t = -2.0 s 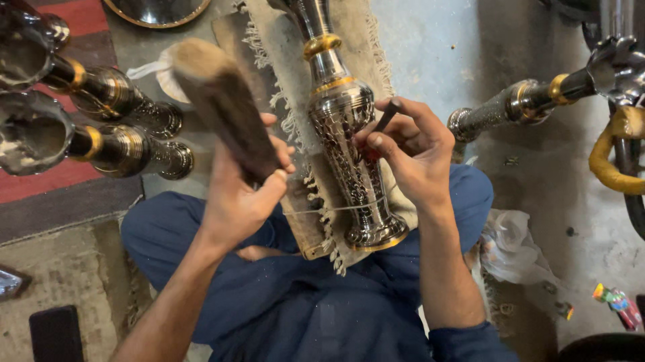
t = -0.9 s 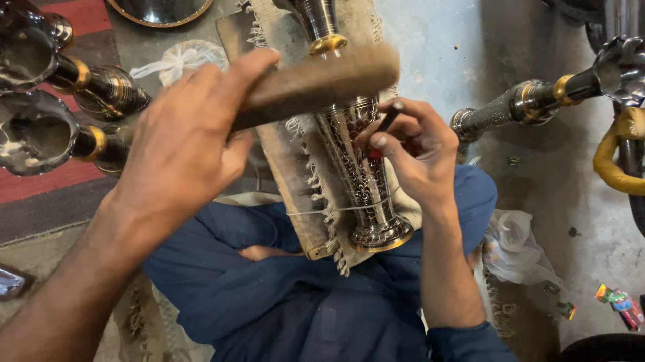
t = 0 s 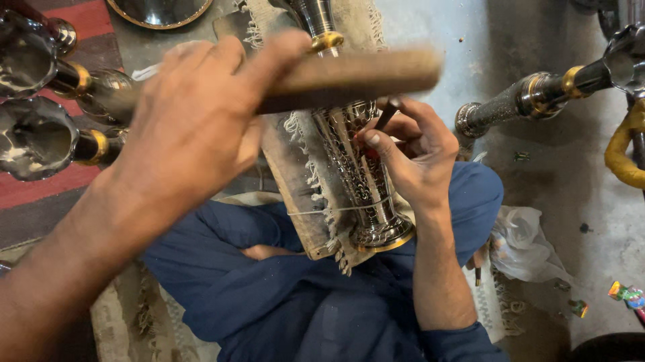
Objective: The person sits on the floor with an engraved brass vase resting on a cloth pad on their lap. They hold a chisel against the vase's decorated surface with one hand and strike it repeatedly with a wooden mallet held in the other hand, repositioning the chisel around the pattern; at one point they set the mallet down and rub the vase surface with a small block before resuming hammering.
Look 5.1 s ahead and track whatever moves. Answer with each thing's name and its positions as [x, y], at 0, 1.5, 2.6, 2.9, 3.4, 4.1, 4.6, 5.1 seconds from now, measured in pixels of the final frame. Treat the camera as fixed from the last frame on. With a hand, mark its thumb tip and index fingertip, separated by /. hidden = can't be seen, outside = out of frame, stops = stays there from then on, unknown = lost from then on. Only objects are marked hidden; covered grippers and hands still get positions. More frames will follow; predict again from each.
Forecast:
wooden mallet stick: [277, 88] [293, 54] [282, 86] [323, 52] [230, 52] [245, 54] [278, 46] [320, 23]
left hand: [255, 108]/[294, 43] [246, 104]/[291, 29] [272, 143]/[267, 88] [265, 98]/[309, 11] [235, 64]/outside [264, 75]/[311, 6] [259, 73]/[312, 4] [262, 66]/outside

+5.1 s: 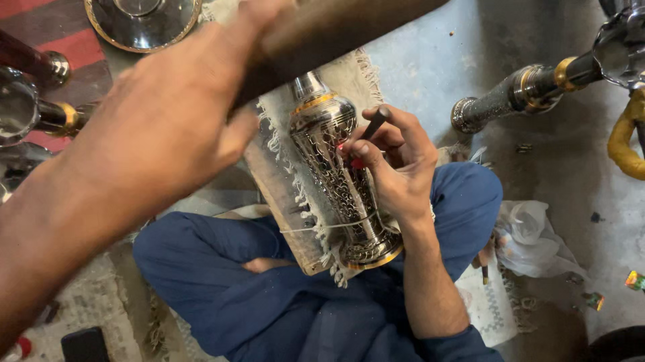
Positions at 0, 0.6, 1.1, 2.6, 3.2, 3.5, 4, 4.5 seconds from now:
wooden mallet stick: [287, 48] [273, 56] [208, 115] [238, 138] [235, 150] [217, 127] [237, 152] [237, 143]
small metal chisel: [371, 130] [369, 130] [395, 119] [328, 131] [332, 135] [331, 135] [336, 139] [335, 131]
left hand: [235, 94]/[285, 25] [237, 84]/[287, 13] [250, 174]/[218, 114] [225, 186]/[211, 117] [217, 182]/[216, 119] [217, 173]/[224, 117] [224, 180]/[217, 112] [223, 179]/[222, 108]
right hand: [357, 144]/[371, 112] [356, 144]/[368, 112] [387, 128]/[390, 95] [337, 147]/[323, 110] [340, 146]/[324, 113] [341, 148]/[322, 119] [342, 152]/[325, 129] [343, 143]/[324, 112]

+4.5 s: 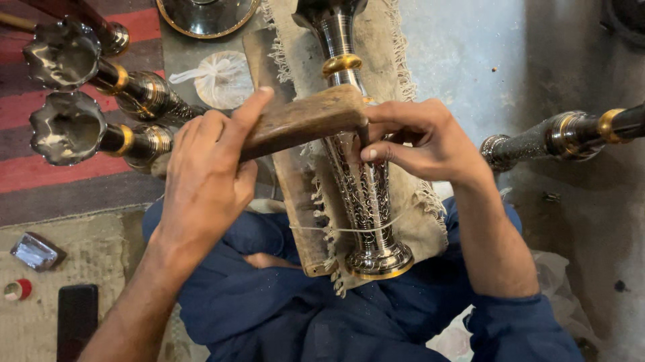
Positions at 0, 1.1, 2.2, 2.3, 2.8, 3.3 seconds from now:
wooden mallet stick: [267, 131] [263, 218] [268, 210] [265, 217] [268, 167] [273, 138]
small metal chisel: [364, 139] [432, 134] [348, 149] [348, 149] [345, 145] [343, 145]
left hand: [246, 164]/[261, 94] [261, 240]/[264, 194] [278, 223]/[266, 189] [266, 237]/[260, 205] [270, 205]/[258, 161] [260, 182]/[250, 120]
right hand: [369, 152]/[357, 117] [426, 147]/[431, 100] [361, 164]/[344, 131] [358, 165]/[343, 132] stops

